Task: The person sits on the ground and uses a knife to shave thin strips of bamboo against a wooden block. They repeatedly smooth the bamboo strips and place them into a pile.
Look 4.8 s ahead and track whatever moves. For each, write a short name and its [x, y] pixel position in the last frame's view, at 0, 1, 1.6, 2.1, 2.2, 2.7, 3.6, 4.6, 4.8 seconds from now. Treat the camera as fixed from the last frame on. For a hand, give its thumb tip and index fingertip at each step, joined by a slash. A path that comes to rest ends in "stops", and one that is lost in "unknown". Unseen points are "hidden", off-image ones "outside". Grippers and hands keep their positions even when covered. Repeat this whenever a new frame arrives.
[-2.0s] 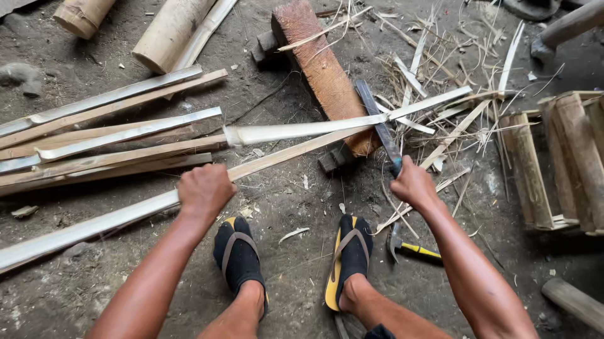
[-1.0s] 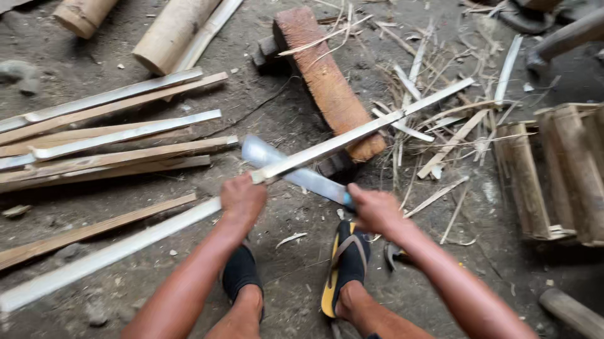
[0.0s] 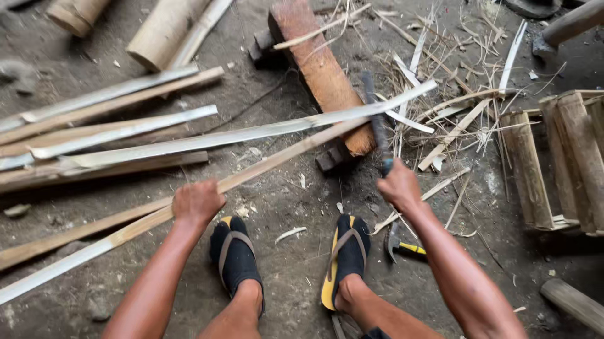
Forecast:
machete knife with dark handle: [377, 124] [393, 132] [400, 138] [377, 155] [381, 158] [404, 159] [388, 125] [356, 128] [310, 156]
long bamboo strip: [222, 186] [259, 185] [245, 162] [245, 162] [245, 162] [245, 162] [357, 110] [360, 114] [341, 115]
thin pale bamboo offcut: [250, 134] [275, 145] [310, 127] [347, 158] [353, 154] [444, 91] stops
left hand: [221, 186]/[218, 188] [245, 186]/[232, 172] [302, 139]/[307, 138] [341, 166]/[342, 166] [344, 160]/[345, 158] [284, 152]/[290, 130] [260, 180]/[259, 181] [262, 181]/[258, 183] [248, 186]/[243, 188]
right hand: [386, 185]/[393, 172] [388, 190]/[397, 183] [374, 194]/[379, 180] [368, 198]/[377, 197] [367, 202]/[374, 203] [389, 188]/[392, 191] [387, 169]/[400, 174] [357, 172]/[375, 171] [358, 180]/[377, 174]

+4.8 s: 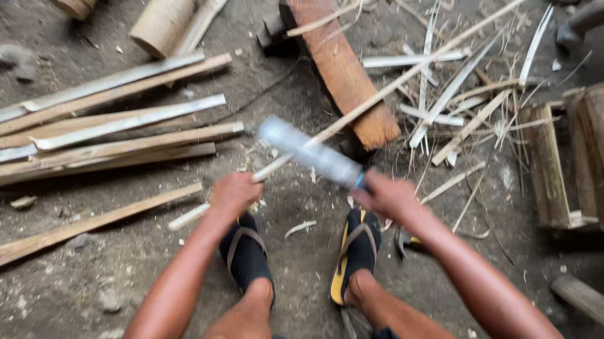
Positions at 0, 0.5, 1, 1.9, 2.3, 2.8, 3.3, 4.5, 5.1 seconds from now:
machete knife with dark handle: [316, 157] [391, 113] [325, 140] [309, 168] [305, 170] [365, 129] [316, 152] [339, 135] [331, 123]
long bamboo strip: [349, 117] [334, 131] [355, 114] [353, 121] [346, 117] [360, 116] [362, 110] [368, 108] [340, 111]
left hand: [252, 186]/[247, 189] [203, 202]/[198, 203] [263, 185]/[260, 188] [242, 197]/[241, 199] [214, 199]/[209, 199] [262, 175]/[248, 176] [275, 177]/[267, 185] [278, 169]/[269, 175] [250, 186]/[241, 189]
right hand: [365, 184]/[384, 177] [403, 165]/[422, 167] [345, 190]/[366, 187] [355, 194]/[375, 189] [361, 195]/[378, 189] [374, 175]/[390, 185] [346, 192]/[365, 189] [348, 188]/[368, 186] [371, 172]/[392, 168]

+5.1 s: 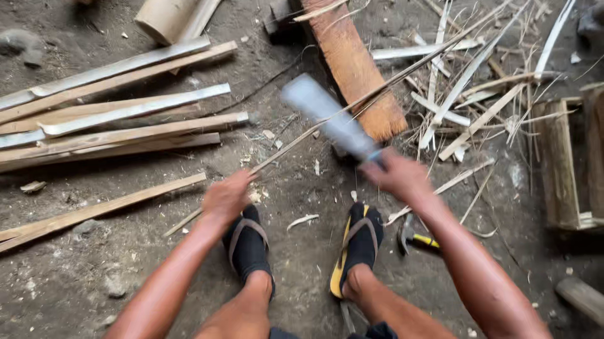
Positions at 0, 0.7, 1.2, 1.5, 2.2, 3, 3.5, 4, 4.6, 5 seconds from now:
machete knife with dark handle: [335, 122] [408, 95] [339, 136] [341, 125] [348, 132] [348, 135] [332, 139] [345, 126] [449, 98] [442, 102]
long bamboo strip: [344, 111] [334, 124] [280, 151] [270, 157] [275, 175] [239, 185] [243, 177] [241, 174] [225, 197] [221, 195]
left hand: [252, 185]/[244, 187] [221, 194]/[209, 189] [305, 141]/[300, 143] [266, 165]/[261, 170] [293, 168]/[289, 179] [261, 183]/[249, 194] [264, 175]/[262, 175] [258, 175]/[257, 176] [227, 197]/[226, 203] [217, 200]/[218, 199]
right hand: [374, 173]/[395, 169] [418, 139]/[435, 148] [373, 167]/[391, 167] [366, 167]/[382, 163] [365, 175]/[382, 177] [381, 174]/[398, 174] [365, 182]/[384, 177] [371, 180]/[390, 177] [442, 142]/[457, 150] [444, 145]/[457, 159]

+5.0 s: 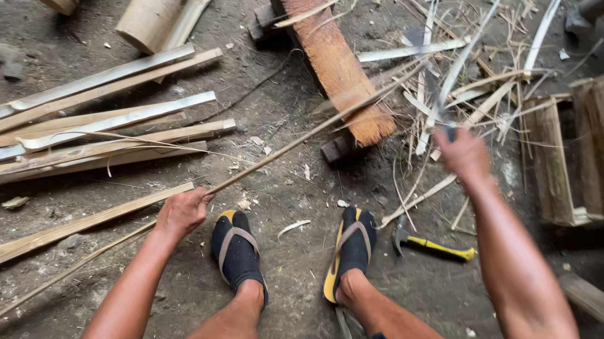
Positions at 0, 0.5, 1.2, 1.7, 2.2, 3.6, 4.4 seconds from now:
machete knife with dark handle: [431, 87] [358, 123] [358, 110] [309, 151] [343, 112] [445, 95] [381, 101]
long bamboo strip: [210, 192] [248, 157] [238, 183] [235, 181] [234, 177] [208, 180] [216, 191]
left hand: [205, 198]/[206, 197] [250, 165]/[241, 157] [269, 165]/[262, 172] [259, 163]/[257, 168] [253, 163]/[250, 166] [202, 181]/[195, 189] [243, 176]/[229, 186]
right hand: [434, 131]/[448, 145] [375, 174]/[399, 169] [360, 163]/[382, 169] [351, 177]/[374, 175] [353, 166]/[377, 167] [439, 131]/[455, 147] [378, 154]/[398, 160]

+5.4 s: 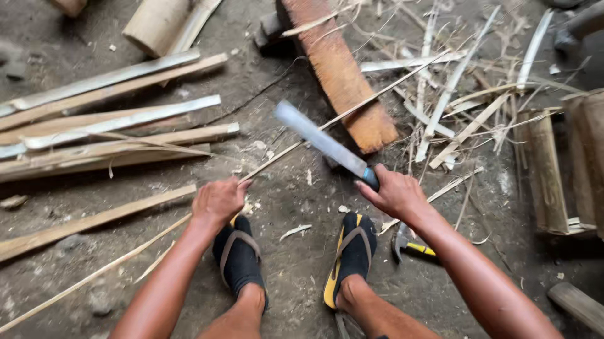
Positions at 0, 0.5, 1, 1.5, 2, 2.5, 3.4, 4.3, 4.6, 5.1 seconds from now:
machete knife with dark handle: [327, 145] [352, 134] [392, 146] [379, 156] [403, 176] [419, 199] [381, 204] [294, 237] [288, 238] [316, 194]
long bamboo strip: [231, 188] [218, 186] [238, 145] [232, 140] [232, 145] [217, 149] [227, 238] outside outside outside
left hand: [242, 184]/[231, 191] [218, 191]/[209, 195] [239, 150]/[240, 144] [339, 95]/[334, 86] [230, 159]/[224, 148] [247, 138]/[240, 156] [271, 206]/[289, 215] outside outside outside
right hand: [375, 172]/[394, 170] [397, 166]/[414, 163] [392, 174]/[382, 188] [383, 179]/[369, 193] [382, 206]/[384, 213] [414, 225]/[425, 215] [371, 251]/[377, 239] [320, 328]/[332, 297] [322, 332]/[332, 302] [327, 264]/[339, 245]

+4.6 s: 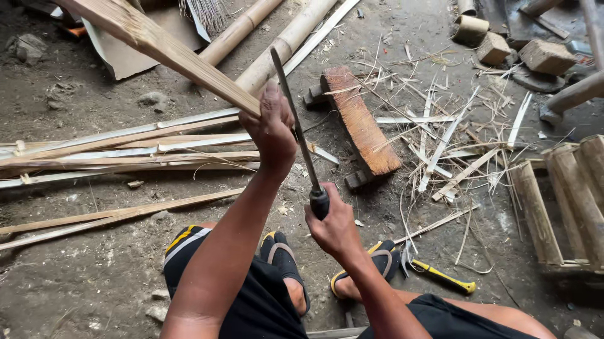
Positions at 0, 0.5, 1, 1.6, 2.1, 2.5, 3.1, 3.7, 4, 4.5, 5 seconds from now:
machete knife with dark handle: [299, 137] [320, 150] [363, 144] [374, 147] [382, 142] [380, 157] [360, 164] [371, 139] [346, 147] [383, 175] [378, 136]
long bamboo strip: [236, 96] [261, 79] [354, 20] [323, 47] [287, 31] [281, 41] [313, 60] [281, 49] [276, 53] [285, 46] [319, 52]
short flat bamboo sliver: hidden hidden [370, 113] [394, 125] [408, 137] [505, 123] [487, 179] stops
left hand: [270, 81]/[279, 110] [282, 75]/[288, 110] [361, 4]/[357, 52] outside/[346, 36] outside/[305, 37] outside/[298, 41] [328, 44]/[335, 80] [286, 26]/[302, 62] [290, 34]/[305, 66] [290, 24]/[305, 56] [346, 43]/[334, 80]
right hand: [312, 202]/[321, 190] [324, 201]/[333, 190] [348, 183]/[363, 174] [361, 173]/[370, 170] [369, 176]/[377, 167] [369, 186]/[380, 180] [357, 195]/[368, 183] [363, 185]/[373, 178] [348, 193]/[356, 184] [373, 207]/[384, 200] [374, 207]/[388, 195]

